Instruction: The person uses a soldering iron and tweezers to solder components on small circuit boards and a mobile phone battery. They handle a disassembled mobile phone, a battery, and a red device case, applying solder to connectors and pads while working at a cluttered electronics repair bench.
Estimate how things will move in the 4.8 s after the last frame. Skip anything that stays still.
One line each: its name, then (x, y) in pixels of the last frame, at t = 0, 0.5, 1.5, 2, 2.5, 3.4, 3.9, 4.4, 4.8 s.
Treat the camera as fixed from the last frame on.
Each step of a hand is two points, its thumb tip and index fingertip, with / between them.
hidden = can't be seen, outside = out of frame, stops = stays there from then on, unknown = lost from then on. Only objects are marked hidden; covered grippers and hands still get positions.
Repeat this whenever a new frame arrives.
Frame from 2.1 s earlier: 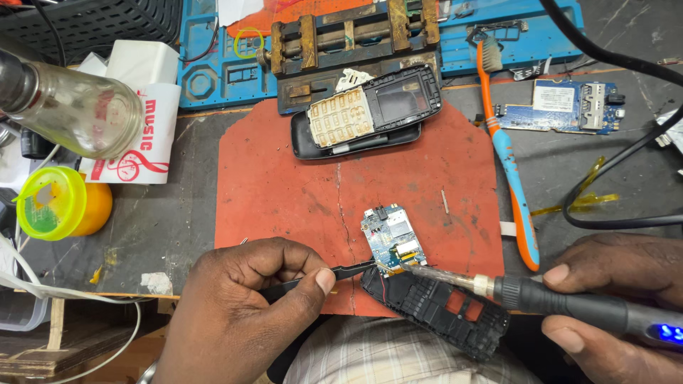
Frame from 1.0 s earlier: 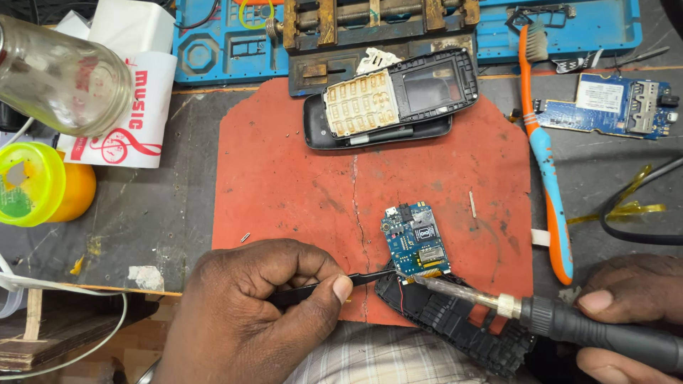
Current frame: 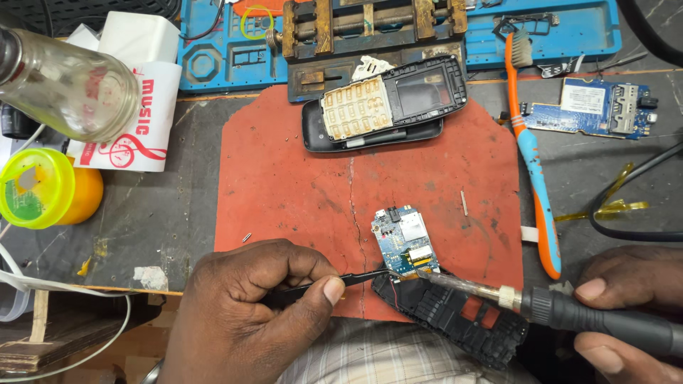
left hand: (333, 288)/(329, 296) (338, 291)/(336, 294) (344, 285)/(344, 291) (344, 288)/(342, 292) (347, 287)/(345, 296) stops
right hand: (570, 322)/(581, 282) (576, 328)/(600, 283) (559, 321)/(580, 290) (571, 321)/(590, 281) (567, 323)/(577, 285) (595, 346)/(588, 305) (580, 335)/(594, 294) (570, 330)/(586, 291) (572, 330)/(583, 291)

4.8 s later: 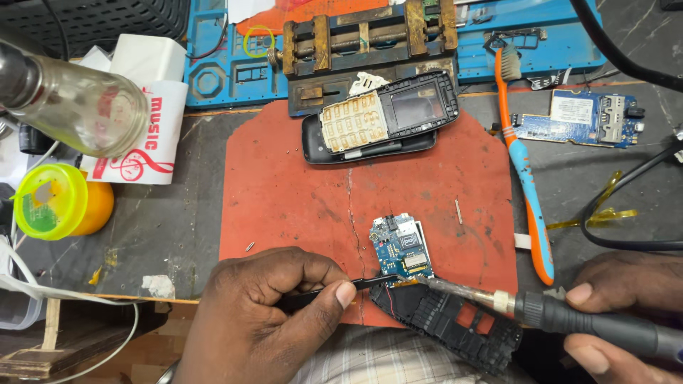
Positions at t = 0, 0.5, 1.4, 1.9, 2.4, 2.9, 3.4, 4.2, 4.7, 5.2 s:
soldering iron with digital display: (571, 318) (591, 302) (597, 318) (599, 307) (597, 317) (597, 312) (593, 310) (599, 310) stops
left hand: (344, 295)/(340, 301) (346, 300)/(338, 296) (346, 293)/(344, 291) (344, 296)/(345, 291) (345, 293)/(343, 291) (344, 290)/(342, 287) (346, 288)/(342, 288) stops
right hand: (567, 332)/(577, 292) (581, 318)/(588, 278) (557, 319)/(563, 281) (563, 312)/(570, 275) (553, 319)/(557, 280) (554, 314)/(564, 274) (552, 312)/(555, 275) (559, 308)/(560, 273) (560, 314)/(559, 273) (563, 314)/(558, 278)

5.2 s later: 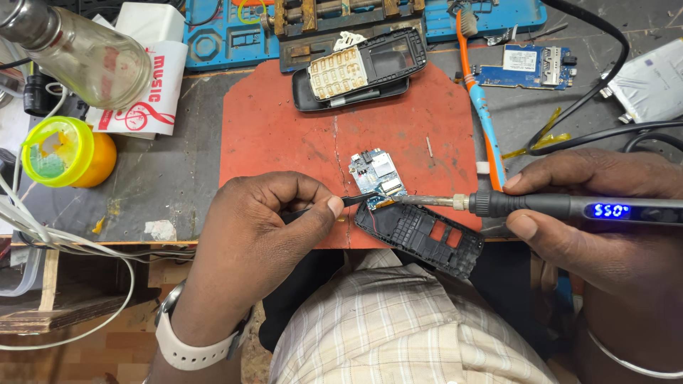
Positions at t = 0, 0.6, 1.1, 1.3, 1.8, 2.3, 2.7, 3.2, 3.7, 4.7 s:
soldering iron with digital display: (550, 206) (554, 208) (555, 205) (555, 205) (553, 205) (551, 207) (552, 205) (552, 204) (596, 154) (602, 115)
black tweezers: (343, 202) (340, 201) (338, 203) (336, 203) (338, 203) (341, 205) (340, 203) (338, 205) (303, 201) hidden
left hand: (336, 205)/(333, 211) (334, 203)/(330, 210) (331, 205)/(329, 211) (329, 206)/(328, 212) (333, 205)/(329, 211) (334, 207)/(329, 214) (333, 205)/(330, 212) (331, 208)/(328, 215) (295, 202)/(296, 211) outside
right hand: (521, 209)/(516, 184) (523, 211)/(528, 184) (523, 213)/(521, 185) (522, 212)/(517, 183) (521, 210)/(520, 181) (522, 214)/(518, 183) (525, 217)/(518, 186) (524, 210)/(518, 183) (580, 172)/(574, 128) (559, 116)/(552, 86)

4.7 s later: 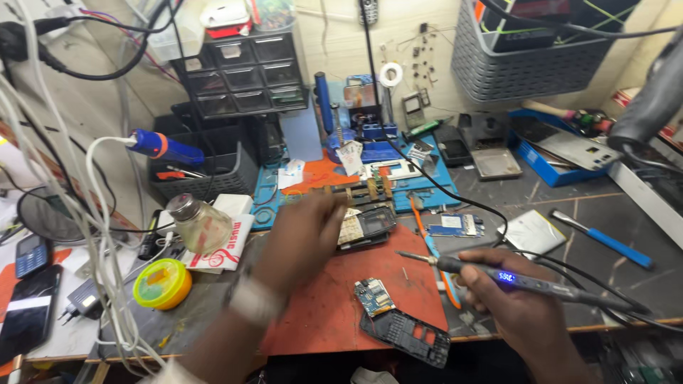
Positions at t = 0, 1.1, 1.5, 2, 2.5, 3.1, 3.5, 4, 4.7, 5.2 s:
soldering iron with digital display: (491, 274) (492, 291) (486, 305) (500, 320) (493, 325) (490, 326) (490, 328) (488, 322) (490, 321) (495, 323)
thin solder wire: (381, 107) (338, 199) (340, 263) (327, 260) (333, 263) (336, 264) stops
left hand: (342, 210)/(344, 201) (345, 187)/(353, 180) (349, 269)/(353, 247) (347, 280)/(347, 254) (353, 282)/(351, 256) stops
right hand: (469, 275)/(464, 260) (462, 292)/(461, 272) (468, 308)/(464, 287) (496, 323)/(493, 313) (488, 326)/(482, 313) (484, 329)/(479, 317) (479, 331)/(475, 317) (479, 329)/(474, 315) (482, 325)/(477, 311) (489, 325)/(481, 314)

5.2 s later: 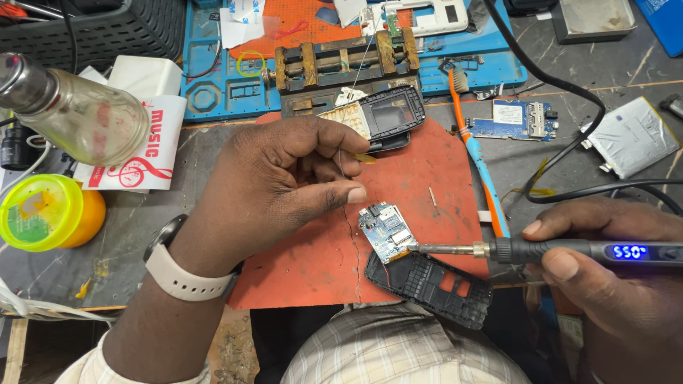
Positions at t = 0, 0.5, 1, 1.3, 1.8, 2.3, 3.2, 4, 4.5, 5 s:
left hand: (359, 195)/(360, 151) (361, 195)/(361, 152) (365, 198)/(365, 155) (369, 196)/(366, 153) (370, 196)/(367, 154) (369, 195)/(367, 153) (370, 197)/(368, 157) (369, 200)/(369, 158) (365, 195)/(363, 156) (353, 182)/(354, 139)
right hand: (560, 257)/(540, 233) (541, 262)/(529, 232) (545, 263)/(531, 236) (552, 265)/(540, 237) (552, 262)/(536, 233) (558, 264)/(544, 237) (554, 262)/(538, 233) (544, 264)/(530, 239) (545, 262)/(534, 236) (553, 262)/(538, 236)

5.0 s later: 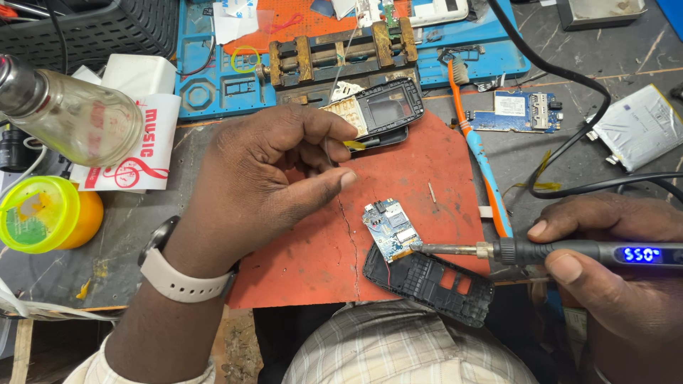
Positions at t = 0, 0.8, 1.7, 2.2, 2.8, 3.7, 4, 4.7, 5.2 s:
soldering iron with digital display: (571, 253) (558, 247) (566, 259) (563, 260) (565, 263) (565, 265) (567, 266) (567, 264) (572, 264)
black tweezers: hidden (216, 222) (340, 263) (343, 268) stops
left hand: (347, 178)/(347, 134) (221, 234)/(205, 217) (323, 276)/(322, 265) (329, 278)/(330, 267) (333, 276)/(335, 269) (334, 276)/(338, 269) (332, 275)/(335, 264) (332, 277)/(333, 271) (332, 277)/(335, 270)
right hand: (557, 258)/(541, 231) (543, 260)/(535, 232) (542, 259)/(533, 234) (539, 263)/(533, 235) (543, 265)/(536, 236) (541, 265)/(535, 237) (542, 264)/(537, 237) stops

